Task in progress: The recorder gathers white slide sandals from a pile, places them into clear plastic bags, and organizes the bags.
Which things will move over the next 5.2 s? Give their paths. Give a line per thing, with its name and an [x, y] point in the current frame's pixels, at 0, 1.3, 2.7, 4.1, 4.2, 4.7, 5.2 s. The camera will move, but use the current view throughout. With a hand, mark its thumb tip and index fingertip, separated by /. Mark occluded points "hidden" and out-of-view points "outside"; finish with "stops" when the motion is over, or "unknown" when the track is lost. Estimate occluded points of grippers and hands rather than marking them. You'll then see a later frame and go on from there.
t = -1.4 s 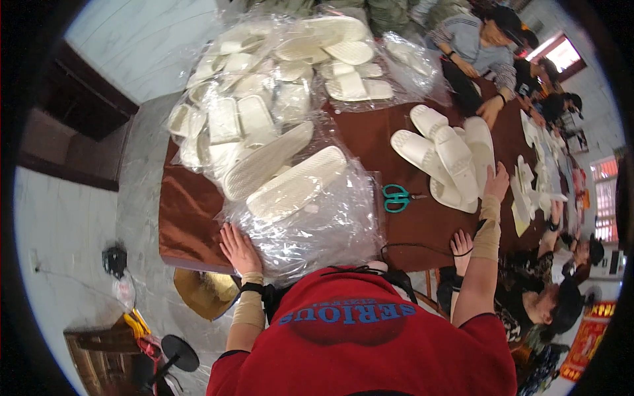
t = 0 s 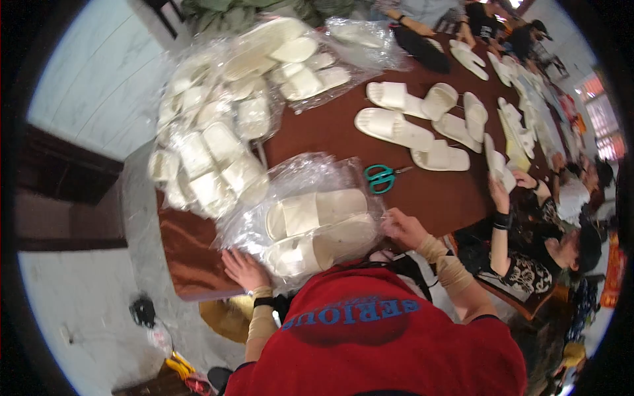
pair of white slide sandals: [317, 232] [304, 225] [294, 242] [367, 197] [391, 159] [398, 108] [398, 108]
clear plastic bag: [319, 228] [305, 221] [295, 236] [294, 227] stops
left hand: [246, 256]/[230, 248] [227, 262]/[210, 258] [241, 246]/[231, 235] [265, 252]/[246, 235] unknown
right hand: [386, 226]/[385, 219] [335, 216]/[338, 199] [302, 243]/[288, 230] [369, 197]/[361, 186] [399, 158]/[394, 145] [321, 228]/[304, 208] [322, 231]/[304, 211]

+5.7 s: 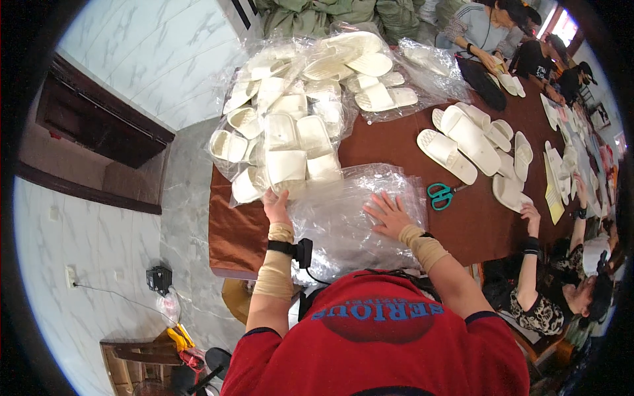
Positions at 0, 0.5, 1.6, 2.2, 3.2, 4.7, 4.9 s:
pair of white slide sandals: [299, 153] [298, 149] [350, 221] [364, 225] [360, 233] [386, 183] [404, 210]
clear plastic bag: [299, 155] [297, 151] [362, 216] [372, 222] [365, 229] [360, 236] [357, 223]
left hand: [283, 188]/[272, 185] [267, 157]/[242, 149] [320, 179]/[325, 166] [317, 228]/[310, 210] [316, 230]/[306, 212] stops

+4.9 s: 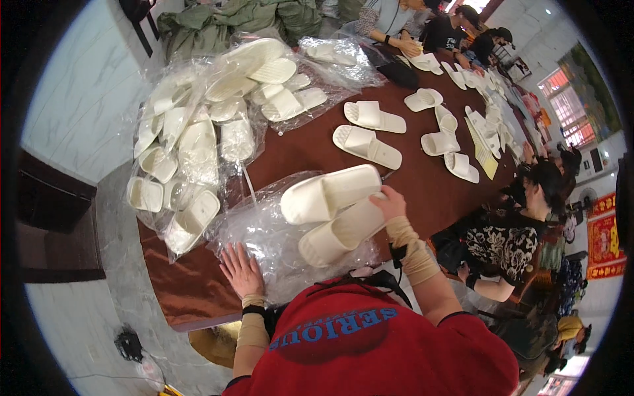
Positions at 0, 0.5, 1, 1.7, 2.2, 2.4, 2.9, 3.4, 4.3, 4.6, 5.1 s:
pair of white slide sandals: [334, 213] [403, 116] stops
pair of white slide sandals: [190, 214] [190, 214] [190, 214] [198, 225] [271, 248] [273, 251] [273, 251] [271, 253] [293, 231] [292, 230] [346, 166]
clear plastic bag: [190, 217] [190, 217] [190, 217] [179, 233] [280, 246] [282, 247] [289, 241] [288, 242] [289, 245] [291, 236] [290, 236]
left hand: [252, 259]/[237, 244] [251, 263]/[236, 247] [174, 227]/[153, 236] [146, 228]/[155, 216] [237, 282]/[244, 281] [212, 275]/[214, 273] [219, 268]/[218, 266] [216, 258]/[214, 254] [237, 303]/[234, 301] [262, 262]/[248, 240] [270, 256]/[242, 236]
right hand: [370, 196]/[375, 187] [349, 188]/[347, 159] [339, 253]/[315, 233] [336, 252]/[312, 231] [333, 250]/[314, 230] [331, 226]/[323, 218] [309, 201]/[297, 201] [306, 241]/[290, 220] [324, 231]/[322, 218] [325, 231]/[321, 213] [377, 198]/[387, 188]

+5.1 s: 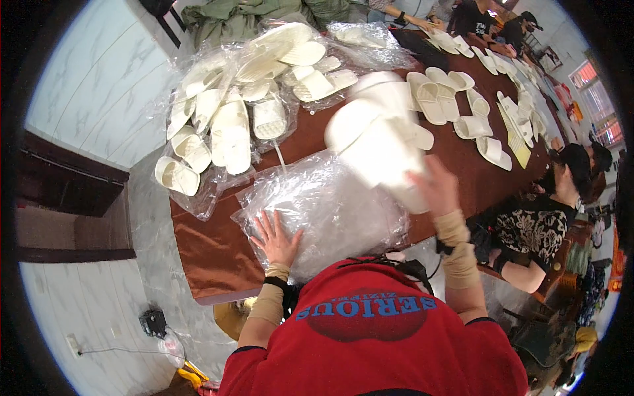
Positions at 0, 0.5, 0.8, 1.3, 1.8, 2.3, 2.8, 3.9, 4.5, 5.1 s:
pair of white slide sandals: [378, 144] [371, 161] [448, 88] [466, 113] stops
pair of white slide sandals: [184, 163] [184, 163] [184, 163] [184, 163] [180, 156] [325, 227] [325, 227] [322, 227] [323, 231] [318, 229]
clear plastic bag: [192, 176] [192, 176] [192, 176] [192, 176] [180, 160] [320, 219] [330, 213] [321, 217] stops
left hand: [301, 233]/[275, 212] [292, 240]/[271, 219] [294, 237]/[273, 216] [203, 206]/[201, 206] [165, 161]/[167, 157] [336, 279]/[351, 268] [290, 231]/[282, 214] [279, 232]/[266, 215] [282, 231]/[268, 215] [284, 236]/[274, 219]
right hand: [408, 174]/[418, 165] [392, 175]/[401, 166] [429, 116]/[440, 103] [356, 224]/[345, 200] [354, 227]/[343, 203] [362, 223]/[352, 201] [403, 178]/[403, 173] [359, 203]/[360, 197] [358, 218]/[356, 213] [348, 213]/[344, 201]

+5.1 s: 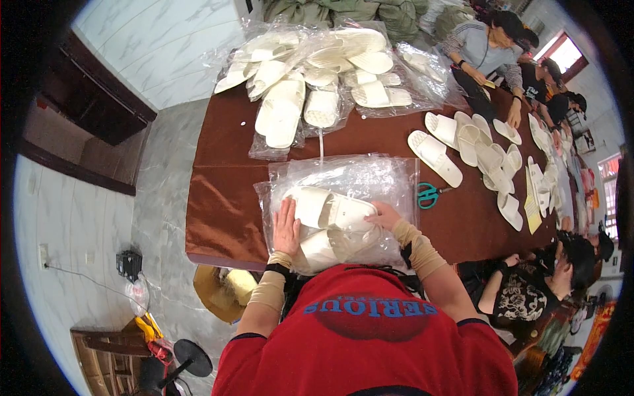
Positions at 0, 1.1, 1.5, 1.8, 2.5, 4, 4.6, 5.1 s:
pair of white slide sandals: [332, 226] [438, 164] [479, 149] [479, 149] [479, 149] hidden hidden hidden
pair of white slide sandals: [379, 90] [379, 90] [379, 90] [378, 94] [344, 198] [325, 215] [411, 199] [371, 186]
clear plastic bag: [385, 95] [385, 95] [385, 95] [385, 97] [353, 193] [343, 210] [348, 206] [338, 212]
right hand: [365, 220]/[363, 208] [470, 176]/[475, 170] [422, 128]/[422, 125] [376, 112]/[382, 106] [357, 236]/[356, 228] [355, 209]/[355, 204] [438, 202]/[441, 197] [413, 201]/[412, 196]

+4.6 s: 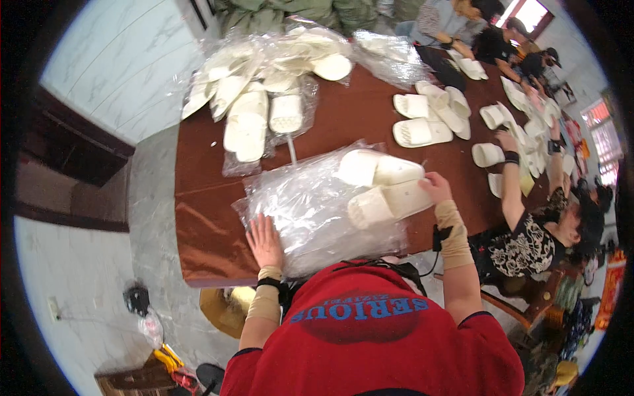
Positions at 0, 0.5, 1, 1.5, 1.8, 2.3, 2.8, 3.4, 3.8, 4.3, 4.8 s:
pair of white slide sandals: [386, 186] [342, 183] [333, 197] [333, 197] [333, 197] [333, 197] [333, 197] [333, 197] [331, 197] [336, 199] [332, 185]
teal-handled scissors: [406, 179] [406, 179] [402, 178] [406, 184] [403, 183] [338, 211] [364, 185] [408, 187] stops
left hand: [273, 234]/[266, 219] [272, 235]/[265, 219] [280, 225]/[280, 212] [296, 215]/[297, 213] [284, 213]/[281, 212] [302, 206]/[298, 204] [257, 220]/[256, 218] [206, 325]/[208, 325] [207, 282]/[195, 277] [290, 210]/[283, 190] [290, 212]/[281, 191]
right hand: [415, 182]/[418, 177] [388, 188]/[386, 183] [405, 182]/[409, 173] [403, 190]/[405, 179] [395, 192]/[406, 180] [342, 215]/[337, 205] [369, 190]/[364, 177] [400, 174]/[401, 163] [337, 214]/[341, 212] [354, 216]/[357, 209] [357, 205]/[353, 196]

